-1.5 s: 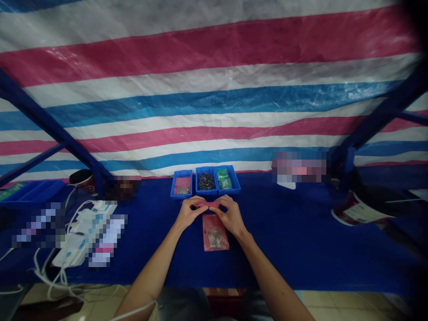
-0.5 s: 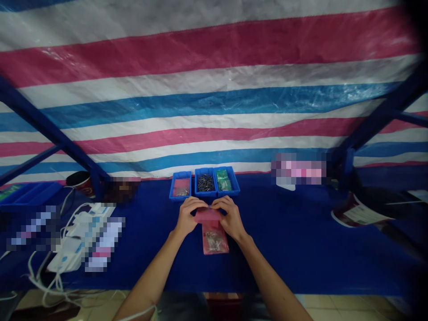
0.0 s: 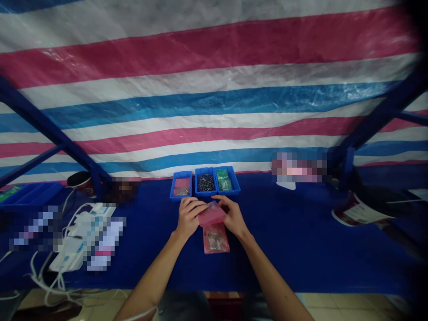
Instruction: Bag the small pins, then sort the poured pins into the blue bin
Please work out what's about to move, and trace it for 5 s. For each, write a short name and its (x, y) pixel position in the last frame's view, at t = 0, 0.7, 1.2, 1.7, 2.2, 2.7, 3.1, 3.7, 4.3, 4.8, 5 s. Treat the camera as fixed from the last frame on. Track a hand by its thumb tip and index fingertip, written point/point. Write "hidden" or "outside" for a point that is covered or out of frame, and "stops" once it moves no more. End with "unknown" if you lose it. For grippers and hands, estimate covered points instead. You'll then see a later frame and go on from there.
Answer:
pink plastic bag of pins: (211, 214) (213, 220) (212, 217) (211, 218) (178, 184) (184, 186) (187, 188) (181, 187) stops
pink plastic bag of pins: (215, 237) (215, 237) (215, 237) (215, 237) (215, 237) (215, 237) (215, 237) (215, 237) (222, 237) (223, 204) (223, 201)
left hand: (204, 209)/(209, 206) (205, 210)/(210, 205) (211, 206)/(212, 193) (213, 205)/(213, 195) (178, 176)/(178, 173) (184, 184)/(187, 178) (185, 189)/(190, 181) (205, 225)/(199, 233) (212, 224)/(207, 232) (213, 199)/(212, 204) (216, 201)/(213, 208)
right hand: (214, 210)/(212, 199) (215, 204)/(213, 200) (217, 203)/(217, 196) (215, 205)/(215, 198) (226, 195)/(224, 198) (221, 198)/(221, 203) (214, 210)/(217, 211) (216, 205)/(217, 208) (221, 199)/(220, 205) (221, 201)/(222, 208) (221, 201)/(220, 204)

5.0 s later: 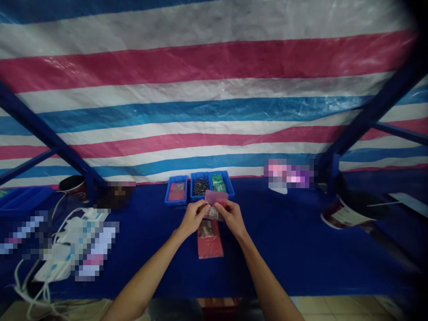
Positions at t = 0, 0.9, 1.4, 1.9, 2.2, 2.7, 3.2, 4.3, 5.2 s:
pink plastic bag of pins: (215, 204) (207, 202) (207, 202) (206, 203) (205, 203) (204, 204) (203, 203) stops
right hand: (215, 205)/(215, 208) (207, 210)/(206, 207) (208, 211)/(206, 212) (205, 213)/(206, 219) (206, 211)/(206, 218) (207, 211)/(211, 221) (209, 208)/(209, 214) (207, 211)/(205, 212) (208, 209)/(205, 211)

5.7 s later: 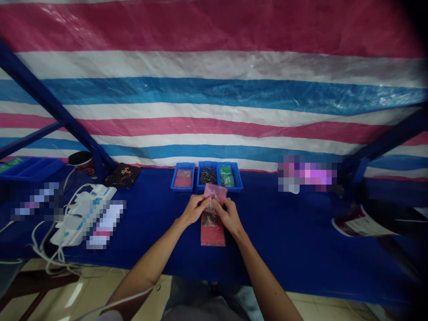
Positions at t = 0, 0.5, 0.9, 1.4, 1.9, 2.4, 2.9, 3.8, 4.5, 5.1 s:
pink plastic bag of pins: (214, 198) (211, 199) (212, 196) (214, 195) (182, 168) (186, 176) (186, 173) (184, 177) stops
left hand: (211, 199)/(204, 209) (209, 196)/(208, 204) (209, 197)/(206, 205) (208, 194)/(205, 200) (178, 167)/(177, 168) (186, 178)/(190, 169) (193, 182)/(196, 178) (208, 215)/(205, 212) (209, 222)/(207, 213) (211, 211)/(207, 207)
right hand: (213, 201)/(213, 207) (211, 203)/(211, 208) (214, 200)/(212, 201) (218, 198)/(216, 202) (225, 194)/(219, 199) (226, 193)/(224, 200) (228, 192)/(230, 203) (224, 194)/(225, 205) (224, 194)/(225, 205) (218, 199)/(217, 203)

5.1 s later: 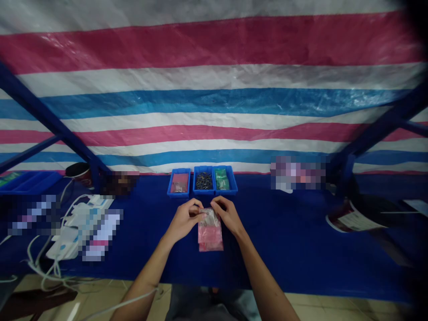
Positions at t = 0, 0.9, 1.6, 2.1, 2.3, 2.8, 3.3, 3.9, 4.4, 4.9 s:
pink plastic bag of pins: (209, 226) (211, 207) stops
left hand: (206, 215)/(202, 211) (210, 197)/(203, 203) (208, 201)/(205, 211) (208, 202)/(205, 211) (207, 202)/(204, 212) (208, 203)/(205, 212) (207, 203)/(205, 212) (207, 203)/(204, 212) (208, 203)/(206, 211) (207, 201)/(207, 209)
right hand: (213, 203)/(213, 207) (215, 201)/(214, 202) (211, 202)/(208, 200) (210, 203)/(209, 207) (209, 206)/(208, 210) (212, 202)/(214, 213) (212, 202)/(215, 212) (211, 204)/(210, 209) (212, 203)/(210, 209) (212, 203)/(213, 213)

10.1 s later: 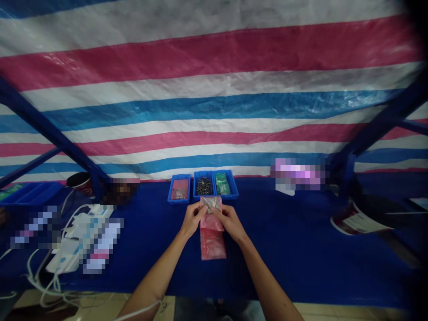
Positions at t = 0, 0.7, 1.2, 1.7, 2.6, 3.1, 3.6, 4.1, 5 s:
pink plastic bag of pins: (211, 213) (211, 215) (210, 214) (211, 213) (180, 189) (185, 186) (181, 185) (181, 186) hidden
left hand: (207, 207)/(209, 211) (208, 208)/(209, 215) (207, 207)/(209, 215) (208, 207)/(207, 216) (181, 185)/(176, 188) (190, 191)/(188, 183) (194, 188)/(189, 181) (197, 191)/(188, 181) unknown
right hand: (213, 208)/(212, 217) (212, 209)/(212, 218) (211, 209)/(212, 218) (212, 209)/(214, 217) (222, 203)/(222, 215) (221, 203)/(222, 215) (221, 203)/(222, 215) (221, 202)/(221, 215) (226, 200)/(221, 213)

